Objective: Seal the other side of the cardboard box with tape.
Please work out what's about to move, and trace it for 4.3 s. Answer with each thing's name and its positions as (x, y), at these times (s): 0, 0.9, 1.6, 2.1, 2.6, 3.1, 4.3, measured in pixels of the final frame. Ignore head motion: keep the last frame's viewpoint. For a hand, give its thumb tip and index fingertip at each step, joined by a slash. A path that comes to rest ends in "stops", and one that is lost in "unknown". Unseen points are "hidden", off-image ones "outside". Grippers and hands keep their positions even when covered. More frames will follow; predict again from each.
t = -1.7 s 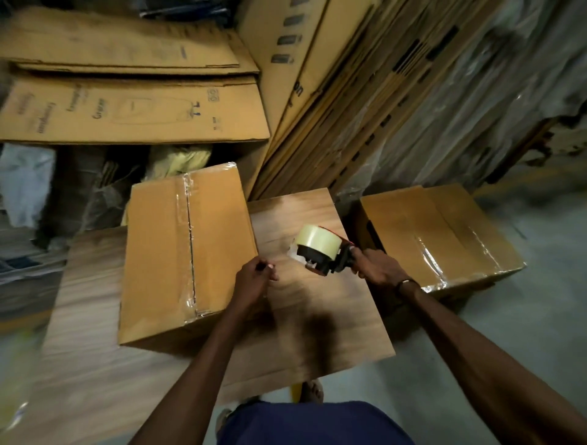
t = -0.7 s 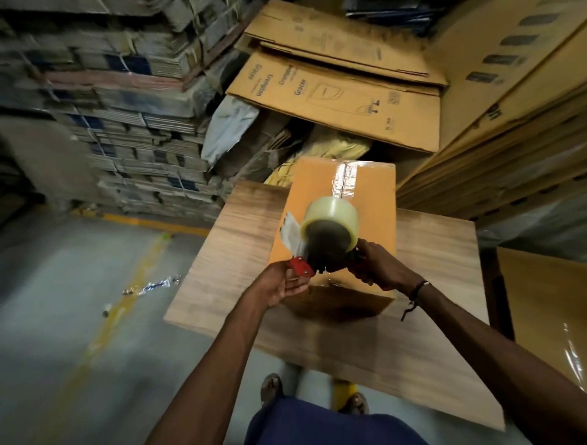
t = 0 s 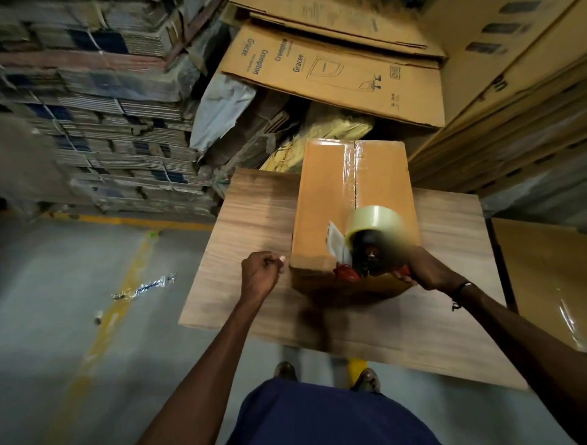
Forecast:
red tape dispenser with tape roll: (371, 246) (365, 264) (371, 266) (409, 264) (423, 265) (438, 263) (443, 265)
left hand: (282, 258)/(284, 268) (286, 267)/(281, 260) (308, 258)/(288, 256) (348, 261)/(323, 237) (387, 266)/(376, 247) (393, 268)/(379, 255) (455, 232)/(429, 254)
right hand: (399, 243)/(398, 276) (393, 268)/(392, 268) (410, 261)/(406, 251) (448, 258)/(440, 257) (467, 266)/(462, 259) (481, 268)/(485, 241) (483, 248)/(488, 265)

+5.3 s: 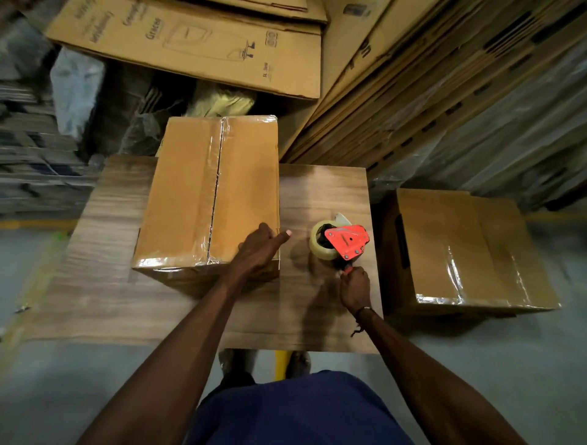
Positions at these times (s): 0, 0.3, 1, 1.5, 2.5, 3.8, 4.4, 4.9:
taped brown cardboard box: (214, 195) (215, 195) (211, 199) (209, 198) (202, 197) stops
left hand: (288, 231)/(274, 240) (285, 232)/(274, 240) (273, 230)/(272, 243) (262, 230)/(263, 240) (185, 280)/(196, 255) (136, 289)/(150, 244) (138, 272)/(149, 243) (145, 271)/(152, 239)
right hand: (344, 276)/(348, 282) (341, 282)/(344, 286) (282, 256)/(282, 248) (271, 233)/(289, 235) (226, 267)/(218, 251) (280, 269)/(255, 243) (273, 265)/(251, 244) (265, 262)/(250, 243)

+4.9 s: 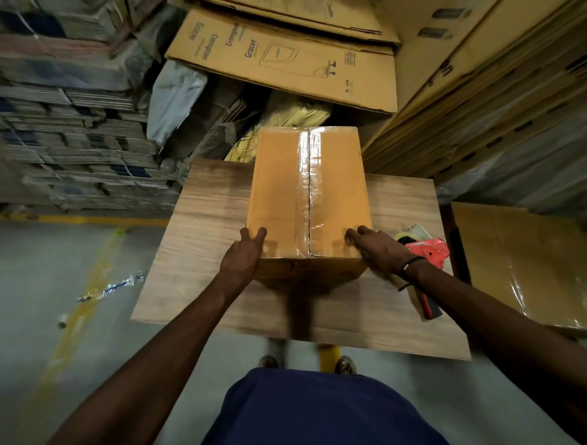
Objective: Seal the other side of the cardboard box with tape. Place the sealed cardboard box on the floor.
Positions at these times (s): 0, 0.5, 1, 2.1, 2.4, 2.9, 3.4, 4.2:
taped brown cardboard box: (308, 198) (309, 196) (309, 198) (311, 206) (312, 208) (313, 207) (313, 206) (360, 173)
left hand: (255, 261)/(262, 232) (304, 249)/(245, 238) (266, 251)/(246, 245) (266, 261)/(241, 233) (298, 218)/(245, 202) (308, 213)/(256, 195) (285, 196)/(268, 202) (304, 159)/(299, 142)
right hand: (364, 259)/(350, 241) (317, 248)/(373, 227) (355, 256)/(373, 237) (335, 270)/(373, 239) (327, 227)/(381, 213) (322, 208)/(369, 205) (344, 206)/(365, 205) (405, 199)/(448, 194)

